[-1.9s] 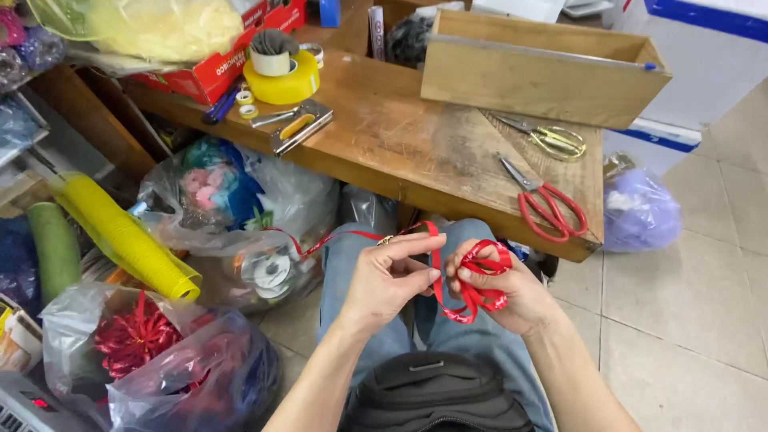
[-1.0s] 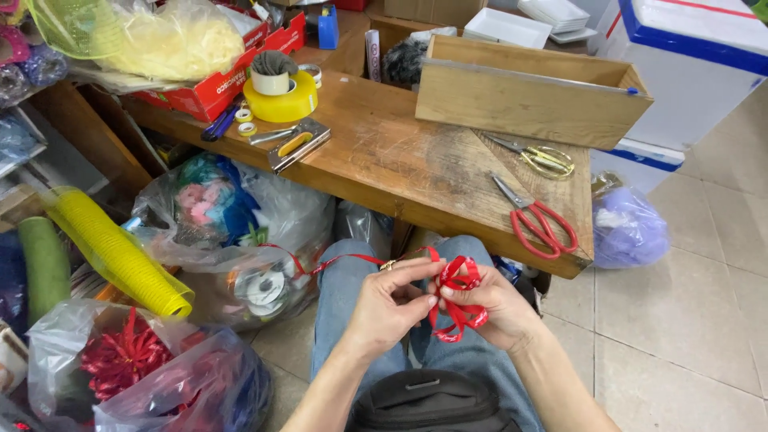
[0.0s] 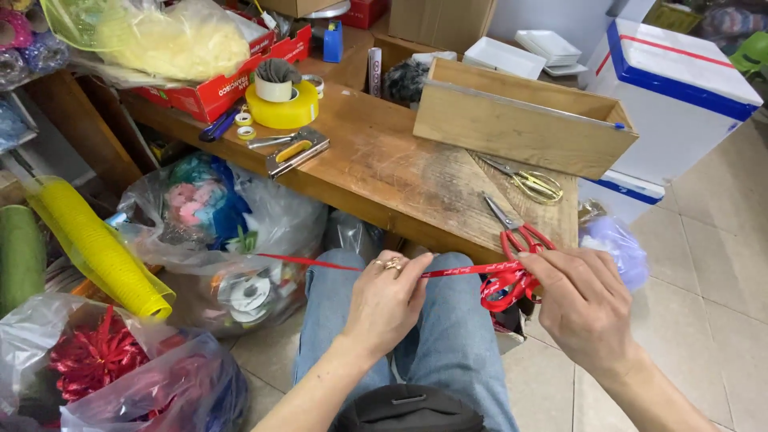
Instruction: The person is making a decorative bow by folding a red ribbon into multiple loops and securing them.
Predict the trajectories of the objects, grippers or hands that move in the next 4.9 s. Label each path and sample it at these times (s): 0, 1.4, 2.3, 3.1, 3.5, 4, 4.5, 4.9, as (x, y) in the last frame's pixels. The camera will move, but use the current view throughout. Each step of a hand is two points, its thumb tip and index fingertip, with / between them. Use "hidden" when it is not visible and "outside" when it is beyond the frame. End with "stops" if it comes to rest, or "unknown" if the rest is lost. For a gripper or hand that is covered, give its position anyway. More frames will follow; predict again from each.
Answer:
red ribbon bow: (506, 286) (460, 295) (446, 299) (701, 202) (559, 227) (502, 272) (458, 314) (442, 318)
left hand: (420, 277)/(428, 258) (413, 304)/(423, 281) (427, 309)/(428, 268) (261, 225)/(269, 211) (430, 297)/(451, 310) (399, 279)/(408, 281) (402, 291)/(396, 282) (408, 318)/(410, 295)
right hand: (559, 259)/(525, 257) (440, 297)/(435, 286) (437, 290)/(440, 263) (714, 193)/(719, 178) (582, 211)/(583, 202) (510, 261)/(515, 255) (441, 313)/(444, 304) (424, 313)/(427, 308)

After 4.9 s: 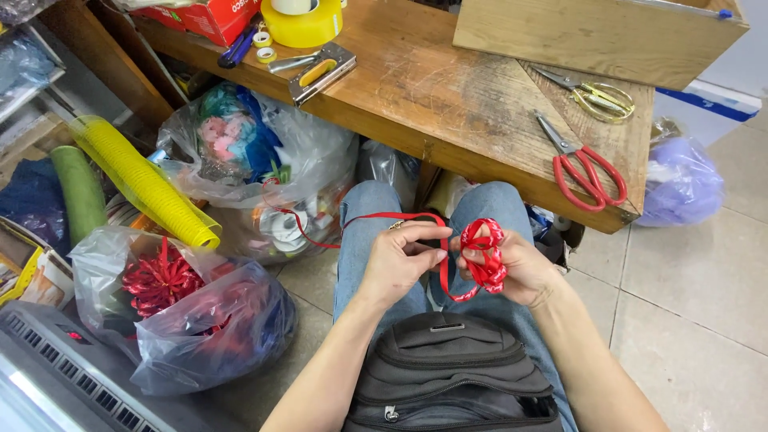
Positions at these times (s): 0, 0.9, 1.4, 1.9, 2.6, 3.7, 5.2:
red ribbon bow: (482, 256) (464, 261) (533, 255) (572, 214) (489, 231) (486, 230) (532, 237)
left hand: (444, 255)/(447, 231) (441, 253)/(444, 221) (473, 233)/(485, 223) (419, 196)/(434, 185) (454, 249)/(453, 208) (464, 260)/(455, 210) (397, 221)/(412, 221)
right hand: (462, 251)/(465, 245) (464, 254)/(457, 241) (581, 226)/(537, 218) (598, 205)/(575, 191) (466, 229)/(463, 216) (466, 226)/(465, 221) (516, 232)/(527, 217)

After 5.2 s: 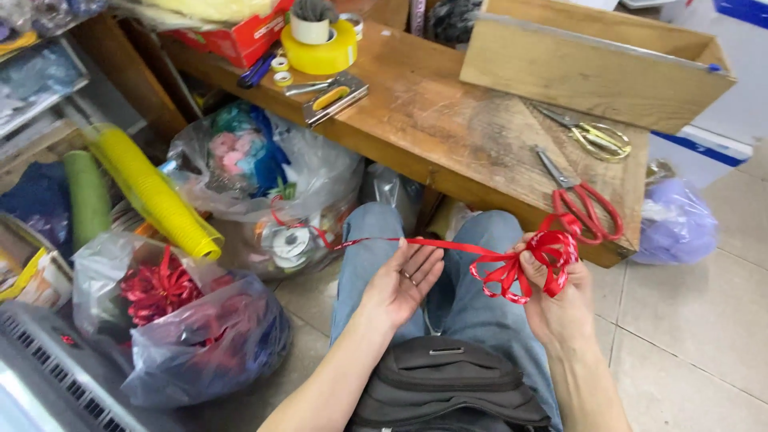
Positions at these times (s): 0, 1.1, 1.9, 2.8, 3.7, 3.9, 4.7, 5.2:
red ribbon bow: (536, 260) (487, 274) (470, 273) (589, 230) (492, 261) (492, 259) (479, 255) outside
left hand: (405, 239)/(419, 240) (442, 273)/(447, 239) (448, 278)/(449, 242) (454, 236)/(476, 202) (432, 249)/(446, 242) (445, 262)/(452, 236) (456, 266)/(455, 228) (319, 207)/(316, 174)
right hand: (521, 254)/(532, 240) (461, 267)/(459, 255) (451, 266)/(452, 250) (648, 205)/(618, 200) (475, 259)/(475, 249) (467, 260)/(465, 246) (482, 244)/(491, 230) outside

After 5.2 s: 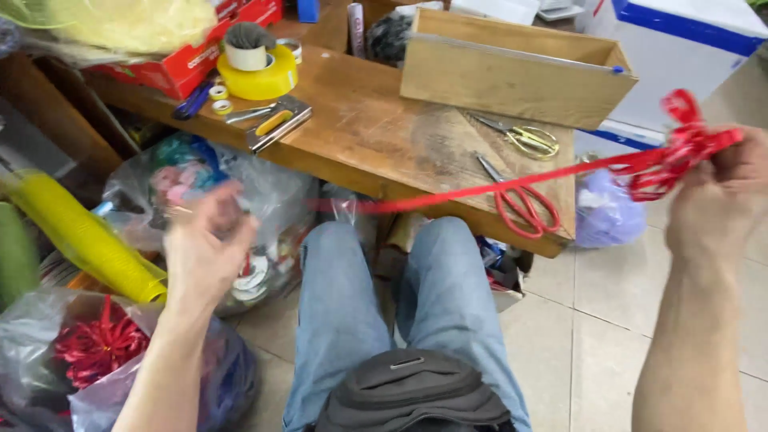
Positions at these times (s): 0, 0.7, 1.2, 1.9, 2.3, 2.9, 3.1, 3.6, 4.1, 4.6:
red ribbon bow: (678, 154) (509, 252) (470, 271) (427, 275) (426, 276) (419, 263) (417, 264) (412, 269) stops
left hand: (263, 232)/(256, 200) (385, 257)/(402, 256) (386, 237)/(376, 229) (404, 281)/(403, 250) (405, 281)/(405, 250) (403, 266)/(393, 253) (411, 264)/(399, 254) (417, 271)/(403, 260) (409, 275)/(402, 271) (418, 288)/(402, 276)
right hand: (685, 155)/(700, 138) (495, 244)/(509, 216) (456, 281)/(468, 260) (425, 273)/(436, 249) (424, 272)/(434, 248) (415, 270)/(422, 245) (409, 271)/(416, 246) (409, 273)/(415, 248) (410, 273)/(420, 248) (412, 274)/(425, 252)

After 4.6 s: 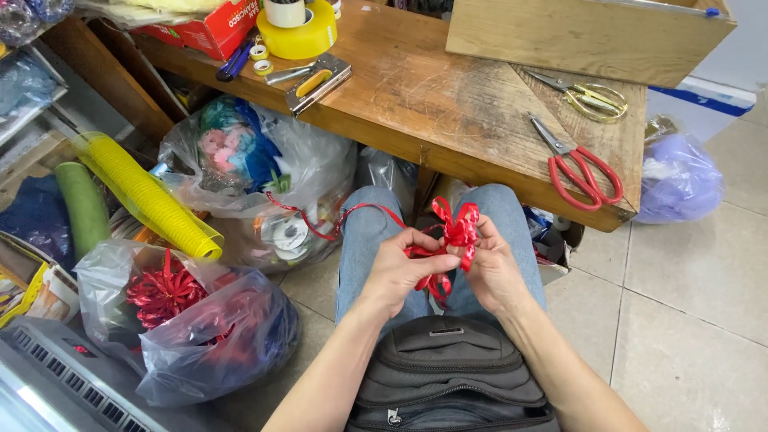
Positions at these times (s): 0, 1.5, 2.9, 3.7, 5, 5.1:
red ribbon bow: (450, 245) (412, 221) (483, 178) (423, 187) (428, 171) (430, 164)
gold twist tie: hidden hidden (501, 194) (538, 251) (452, 190) (446, 180)
left hand: (455, 262)/(438, 249) (417, 232)/(407, 233) (481, 198)/(474, 200) (430, 201)/(426, 198) (428, 181)/(421, 178) (427, 172)/(421, 170)
right hand: (448, 247)/(464, 225) (529, 229)/(537, 222) (533, 181)/(520, 176) (593, 226)/(585, 222) (558, 185)/(579, 168) (558, 186)/(579, 173)

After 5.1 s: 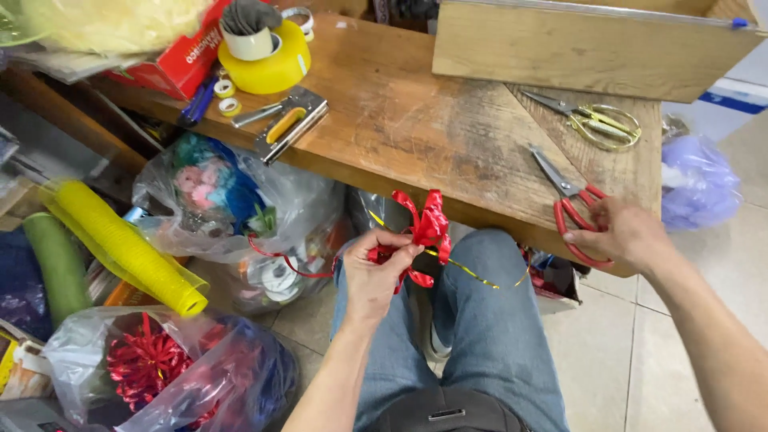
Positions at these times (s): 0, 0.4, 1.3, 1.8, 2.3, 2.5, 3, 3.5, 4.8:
red ribbon bow: (419, 238) (415, 219) (386, 227) (396, 245) (407, 258) (410, 262) (418, 269) (419, 269) (434, 273)
red-handled scissors: (575, 206) (600, 230) (543, 221) (556, 191) stops
gold twist tie: (439, 256) (439, 241) (424, 246) (417, 258) (424, 264) (428, 269) (434, 275) (419, 269) (422, 256)
left hand: (416, 246)/(409, 246) (408, 229)/(406, 227) (395, 237)/(390, 233) (406, 254)/(400, 249) (414, 267)/(412, 263) (417, 273)/(415, 269) (421, 279)/(420, 273) (423, 278)/(420, 274) (433, 281)/(429, 276)
right hand: (567, 234)/(590, 215) (614, 256)/(600, 247) (528, 238)/(547, 227) (447, 266)/(441, 260) (450, 270)/(432, 262) (453, 275)/(432, 267) (459, 278)/(439, 273) (462, 277)/(443, 271) (429, 273)/(425, 277)

